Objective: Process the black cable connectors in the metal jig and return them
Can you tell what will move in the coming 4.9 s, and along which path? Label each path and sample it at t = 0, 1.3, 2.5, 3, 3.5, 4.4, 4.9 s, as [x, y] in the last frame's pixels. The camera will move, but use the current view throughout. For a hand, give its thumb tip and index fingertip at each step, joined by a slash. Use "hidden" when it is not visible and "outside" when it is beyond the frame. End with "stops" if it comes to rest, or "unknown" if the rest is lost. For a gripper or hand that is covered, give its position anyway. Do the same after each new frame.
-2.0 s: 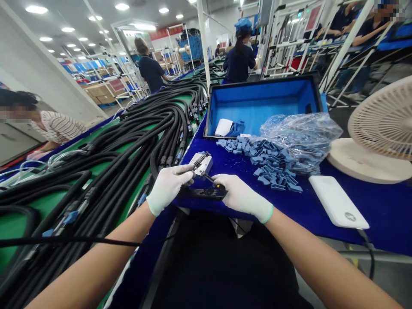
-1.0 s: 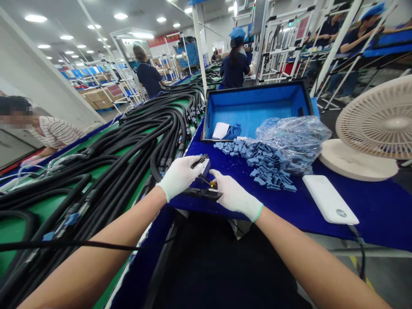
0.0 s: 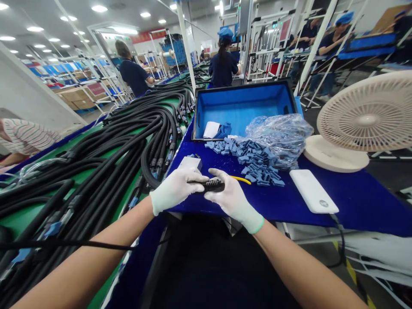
black corrugated cable with connector: [203, 185] hidden [147, 139] [137, 183] hidden hidden hidden
black corrugated cable with connector: hidden hidden hidden hidden [135, 194] [182, 192] [183, 197]
yellow and black cutting pliers: [236, 180] [236, 180] [236, 180] [236, 180] [236, 180] [195, 179] [199, 186]
small blue plastic clip: hidden hidden [163, 164] [136, 198] hidden hidden hidden
right hand: [207, 196]/[207, 173] [250, 177]/[249, 177] [174, 165]/[181, 167] [175, 178]/[175, 176] [171, 222]/[159, 216] [205, 191]/[188, 187] [201, 193]/[200, 192]

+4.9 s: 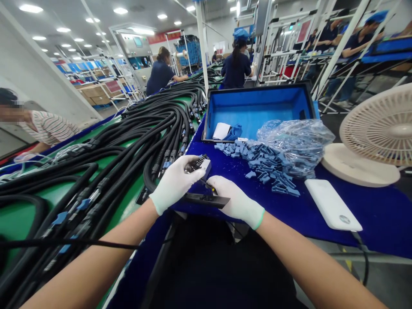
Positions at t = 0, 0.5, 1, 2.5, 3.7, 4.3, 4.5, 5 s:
black corrugated cable with connector: [193, 197] [194, 191] [209, 183] [156, 142] [177, 132] [153, 171] [153, 171] hidden
yellow and black cutting pliers: [210, 188] [210, 183] [242, 188] stops
small blue plastic clip: hidden hidden hidden hidden [186, 159] [150, 182] [150, 182] hidden
left hand: [203, 170]/[201, 159] [204, 165]/[205, 161] [207, 183]/[214, 174] [177, 143]/[175, 143] [190, 146]/[190, 141] [89, 224]/[80, 221] [117, 229]/[111, 223] [113, 180]/[116, 188]
right hand: [211, 195]/[210, 194] [215, 191]/[212, 190] [215, 195]/[214, 184] [252, 176]/[251, 176] [185, 163]/[192, 166] [193, 169]/[193, 170] [188, 176]/[189, 177] unknown

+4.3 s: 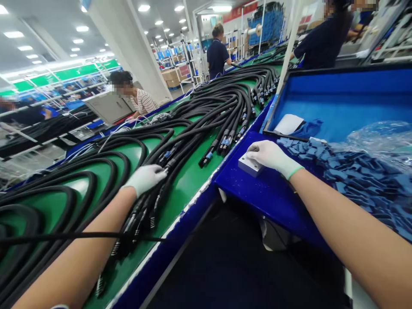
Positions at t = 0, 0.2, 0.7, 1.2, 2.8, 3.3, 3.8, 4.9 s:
black corrugated cable with connector: hidden hidden [192, 157] [248, 200] [265, 177] [266, 176] [280, 174] [240, 112]
yellow and black cutting pliers: [313, 194] [313, 194] [313, 194] [313, 194] [267, 174] [305, 195] stops
left hand: [164, 172]/[159, 168] [178, 183]/[174, 177] [190, 144]/[188, 151] [245, 190]/[249, 190] [285, 155]/[279, 151] [280, 157]/[281, 151] [274, 176]/[283, 173] [257, 118]/[253, 118]

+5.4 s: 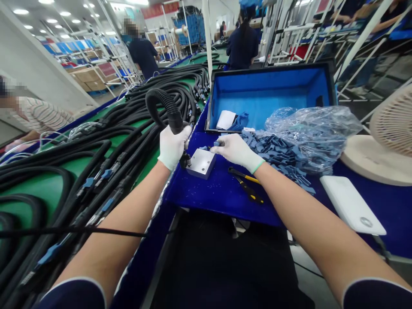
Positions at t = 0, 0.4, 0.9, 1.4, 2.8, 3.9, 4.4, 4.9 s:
black corrugated cable with connector: [170, 123] [175, 122] [180, 122] [123, 158] hidden hidden hidden hidden
black corrugated cable with connector: hidden hidden hidden hidden [167, 214] [202, 182] [202, 184] [207, 181]
yellow and black cutting pliers: [246, 183] [246, 183] [246, 183] [246, 183] [246, 183] [217, 180] [218, 177] hidden
small blue plastic clip: [217, 143] [211, 152] [189, 150] [138, 182] hidden hidden hidden hidden
right hand: [214, 149]/[221, 152] [213, 158]/[214, 161] [190, 155]/[197, 157] [193, 161]/[195, 162] [183, 231]/[173, 223] [226, 190]/[215, 187] [222, 190]/[220, 190] unknown

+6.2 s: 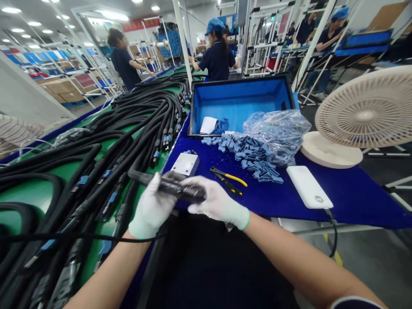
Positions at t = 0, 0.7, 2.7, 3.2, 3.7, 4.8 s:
black corrugated cable with connector: [171, 185] [154, 131] [104, 242] hidden hidden hidden
black corrugated cable with connector: hidden hidden [96, 205] [169, 204] [178, 188] [183, 192]
yellow and black cutting pliers: [229, 180] [229, 180] [229, 180] [221, 176] [189, 179] [199, 181]
small blue plastic clip: hidden [214, 148] [103, 243] hidden hidden hidden
left hand: [159, 174]/[168, 175] [173, 138]/[171, 139] unknown
right hand: [197, 194]/[192, 178] [215, 154]/[215, 151] [128, 240]/[115, 221] [222, 189]/[226, 186] [202, 190]/[184, 188] [202, 187]/[201, 188]

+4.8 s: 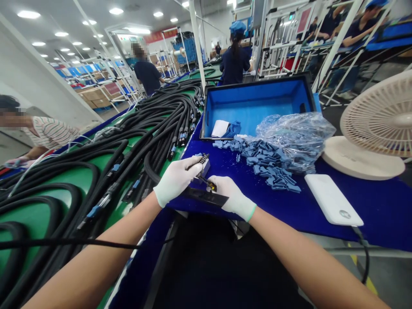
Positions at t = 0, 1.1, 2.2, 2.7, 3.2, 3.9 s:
black corrugated cable with connector: [193, 194] [209, 185] [169, 132] [172, 133] [174, 133] [142, 209]
yellow and black cutting pliers: [209, 184] [239, 184] [239, 184] [239, 184] hidden hidden
small blue plastic clip: hidden hidden hidden [192, 158] [184, 157] [144, 210]
left hand: [203, 163]/[206, 158] [208, 190]/[216, 175] [185, 140]/[184, 138] [184, 143]/[184, 142] [184, 144]/[185, 140] [109, 229]/[107, 226]
right hand: [212, 190]/[211, 191] [212, 198]/[206, 170] [233, 164]/[230, 160] [195, 163]/[188, 159] [181, 163]/[188, 163] [187, 167]/[187, 166]

